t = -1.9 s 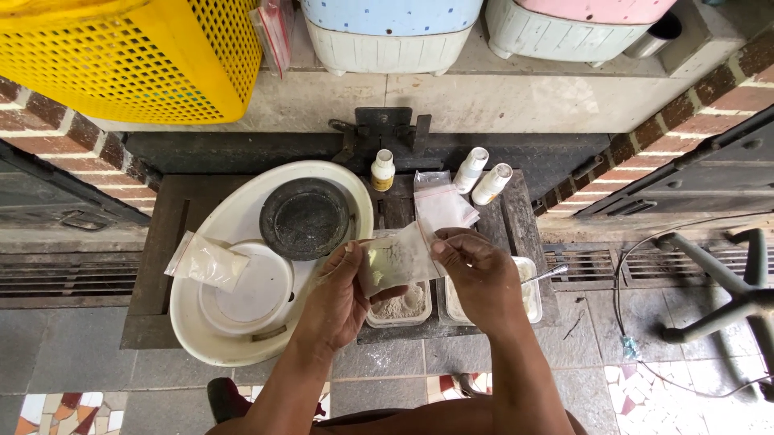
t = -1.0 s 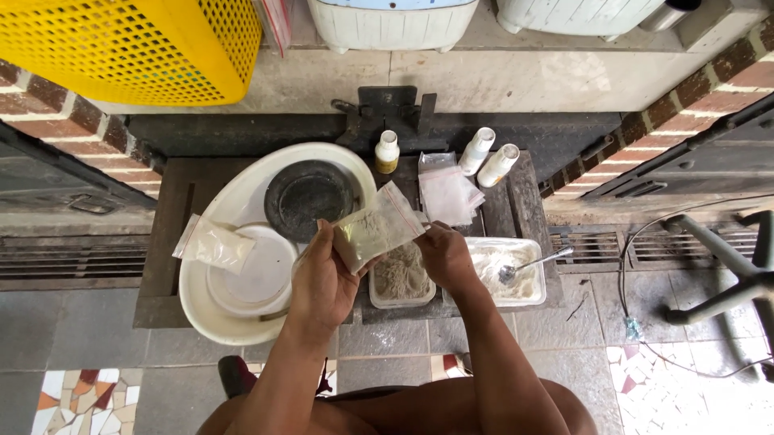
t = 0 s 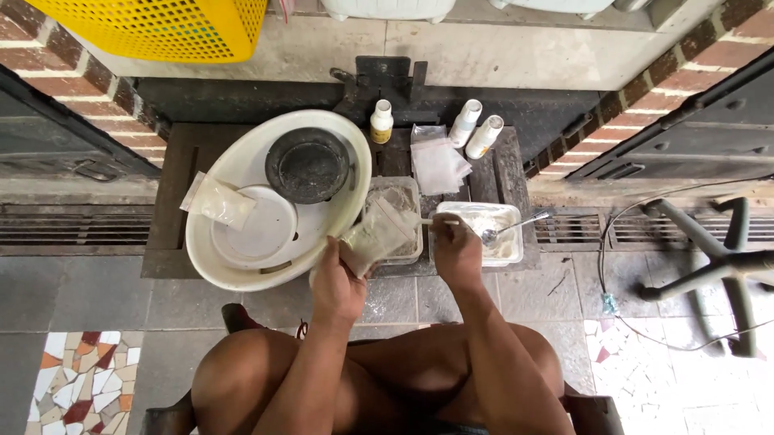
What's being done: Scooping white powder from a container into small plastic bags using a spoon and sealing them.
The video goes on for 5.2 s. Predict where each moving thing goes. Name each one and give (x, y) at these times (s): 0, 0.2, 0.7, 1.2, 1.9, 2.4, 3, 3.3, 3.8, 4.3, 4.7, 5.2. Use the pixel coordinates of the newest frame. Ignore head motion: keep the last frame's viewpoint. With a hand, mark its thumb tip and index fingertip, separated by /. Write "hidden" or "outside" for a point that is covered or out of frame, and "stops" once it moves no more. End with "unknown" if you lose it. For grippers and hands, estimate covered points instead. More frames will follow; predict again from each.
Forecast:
small clear zip bag: (377, 233) (357, 231) (358, 232) (359, 232) (359, 234) (359, 235) (368, 243) (372, 246) (378, 247) (378, 242) (376, 244) (367, 239)
white plastic spoon: (423, 221) (418, 224) (413, 232) (416, 230) (431, 219) (425, 221) (461, 221) (463, 229) (454, 231) (437, 236) (434, 238) (441, 213)
left hand: (327, 233)/(346, 233) (309, 234)/(329, 229) (307, 234)/(330, 226) (309, 235)/(331, 226) (311, 236)/(331, 229) (312, 233)/(331, 231) (330, 236)/(342, 237) (334, 243)/(342, 247) (337, 237)/(346, 245) (334, 233)/(351, 235) (332, 229)/(355, 230) (320, 236)/(337, 235)
right hand: (437, 225)/(432, 222) (425, 227)/(418, 224) (424, 232)/(412, 231) (421, 234)/(408, 234) (446, 222)/(434, 219) (438, 219)/(428, 219) (490, 216)/(475, 218) (492, 224)/(478, 228) (479, 225)/(466, 230) (452, 235)/(443, 235) (455, 238)/(445, 237) (458, 215)/(447, 214)

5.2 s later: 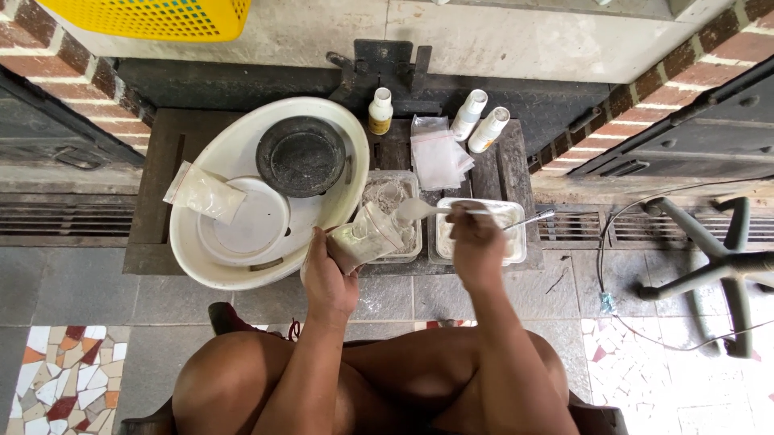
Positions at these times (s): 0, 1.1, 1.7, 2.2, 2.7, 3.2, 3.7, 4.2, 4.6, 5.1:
white plastic spoon: (444, 210) (454, 215) (448, 221) (435, 229) (441, 223) (427, 202) (429, 204) (439, 203) (453, 211) (445, 215)
right hand: (461, 212)/(450, 211) (482, 214)/(469, 212) (474, 219)/(463, 220) (445, 232)/(438, 232) (460, 227)/(453, 232) (434, 206)/(427, 205) (440, 205)/(434, 203) (452, 202)/(443, 199) (483, 206)/(472, 211) (473, 211)/(462, 214)

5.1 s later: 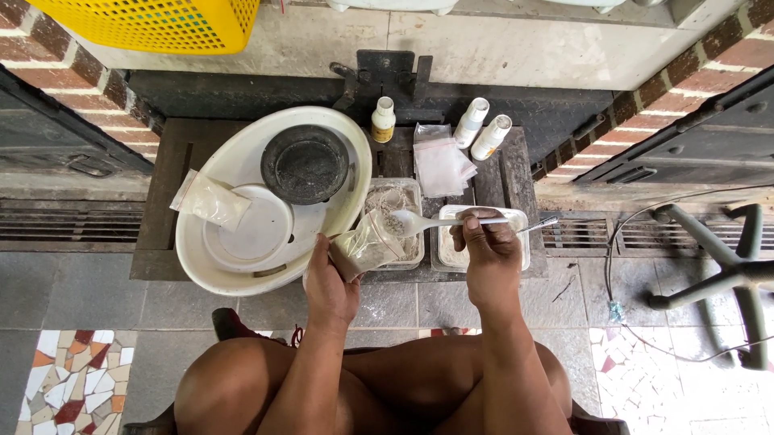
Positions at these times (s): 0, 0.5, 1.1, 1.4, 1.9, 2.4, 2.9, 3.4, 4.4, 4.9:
white plastic spoon: (445, 222) (430, 235) (448, 220) (425, 214) (425, 215) (437, 212) (454, 222) (443, 228) (450, 212) (425, 212)
left hand: (317, 238)/(335, 235) (321, 243)/(339, 241) (314, 236)/(332, 231) (309, 242)/(326, 239) (309, 239)/(327, 235) (306, 236)/(325, 233) (309, 226)/(332, 224) (313, 231)/(335, 230) (304, 226)/(329, 228) (304, 234)/(325, 228)
right hand: (473, 219)/(461, 221) (441, 232)/(434, 232) (471, 223)/(460, 227) (438, 215)/(428, 213) (436, 216)/(431, 214) (450, 211)/(440, 208) (483, 216)/(470, 220) (465, 224)/(455, 227) (476, 214)/(463, 216) (437, 212)/(427, 211)

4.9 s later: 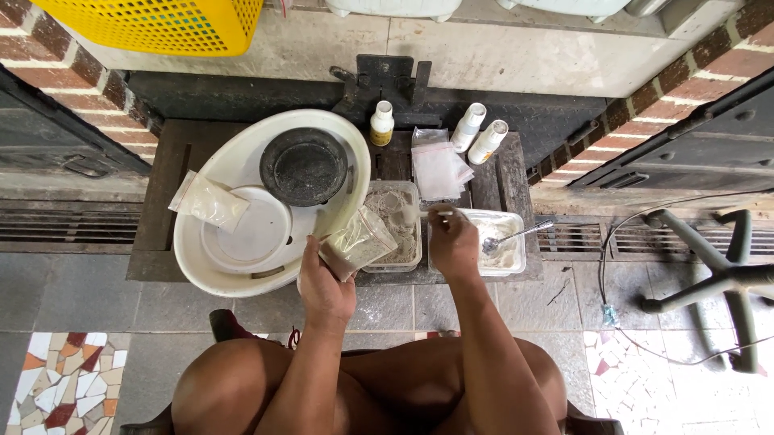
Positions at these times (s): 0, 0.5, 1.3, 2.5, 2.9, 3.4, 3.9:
small clear zip bag: (357, 242) (358, 242) (360, 244) (367, 246) (373, 247) (375, 246) (362, 242)
white plastic spoon: (423, 214) (420, 216) (449, 211) (439, 226) (425, 228) (423, 230) (437, 206)
left hand: (304, 234)/(324, 229) (305, 233)/(324, 226) (305, 232)/(327, 229) (318, 239)/(337, 241) (324, 235)/(346, 238) (322, 232)/(349, 235) (312, 242)/(336, 241)
right hand: (435, 214)/(425, 213) (428, 219)/(422, 214) (470, 210)/(461, 210) (452, 220)/(447, 224) (428, 228)/(428, 230) (426, 228)/(422, 236) (462, 205)/(446, 208)

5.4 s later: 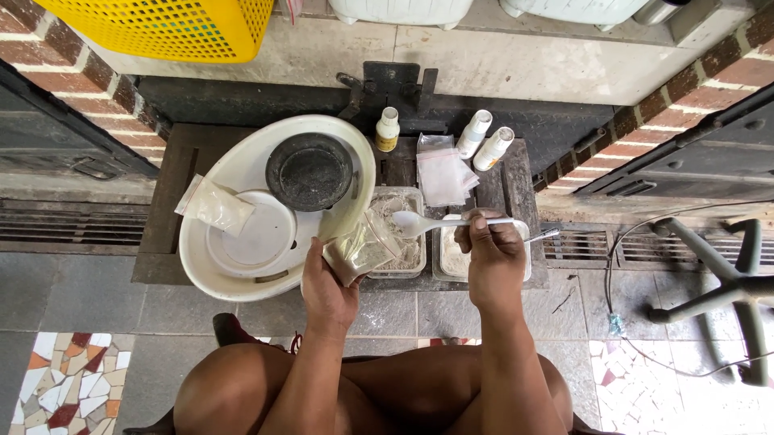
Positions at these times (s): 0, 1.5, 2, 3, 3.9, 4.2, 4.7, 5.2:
white plastic spoon: (450, 222) (436, 217) (420, 223) (451, 221) (441, 226) stops
right hand: (481, 218)/(466, 222) (456, 219)/(444, 216) (427, 224)/(422, 222) (481, 215)/(468, 220) (465, 218)/(454, 223) (461, 220)/(451, 224) stops

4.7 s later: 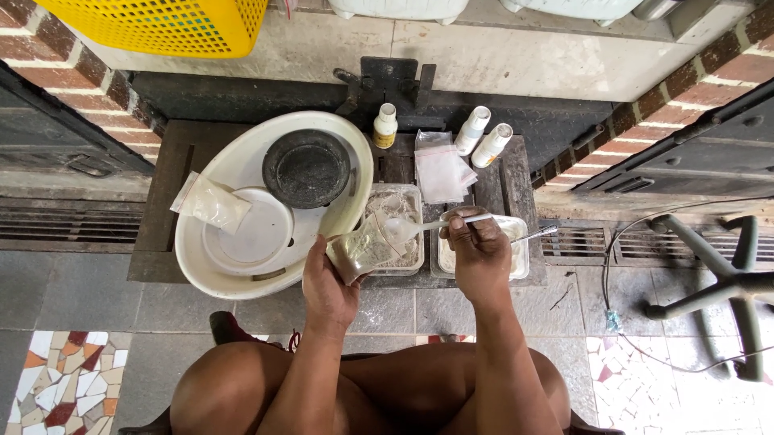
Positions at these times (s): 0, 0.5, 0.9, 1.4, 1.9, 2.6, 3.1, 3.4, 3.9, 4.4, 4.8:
white plastic spoon: (435, 225) (434, 225) (435, 225) (431, 228) (432, 228) (434, 225) (435, 223) (436, 223) (440, 220) (459, 206) (427, 215)
left hand: (316, 239)/(339, 235) (318, 238)/(342, 235) (316, 236)/(342, 232) (318, 240)/(342, 234) (317, 236)/(342, 234) (316, 232)/(342, 236) (316, 233)/(342, 239) (318, 233)/(343, 237) (316, 233)/(341, 238) (309, 237)/(333, 235) (298, 232)/(330, 222)
right hand: (455, 216)/(446, 221) (454, 214)/(445, 222) (454, 216)/(444, 221) (447, 219)/(438, 223) (450, 226)/(438, 229) (461, 218)/(447, 222) (462, 217)/(451, 223) (461, 218)/(450, 223) (469, 215)/(457, 219) (493, 203)/(480, 203) (438, 214)/(429, 213)

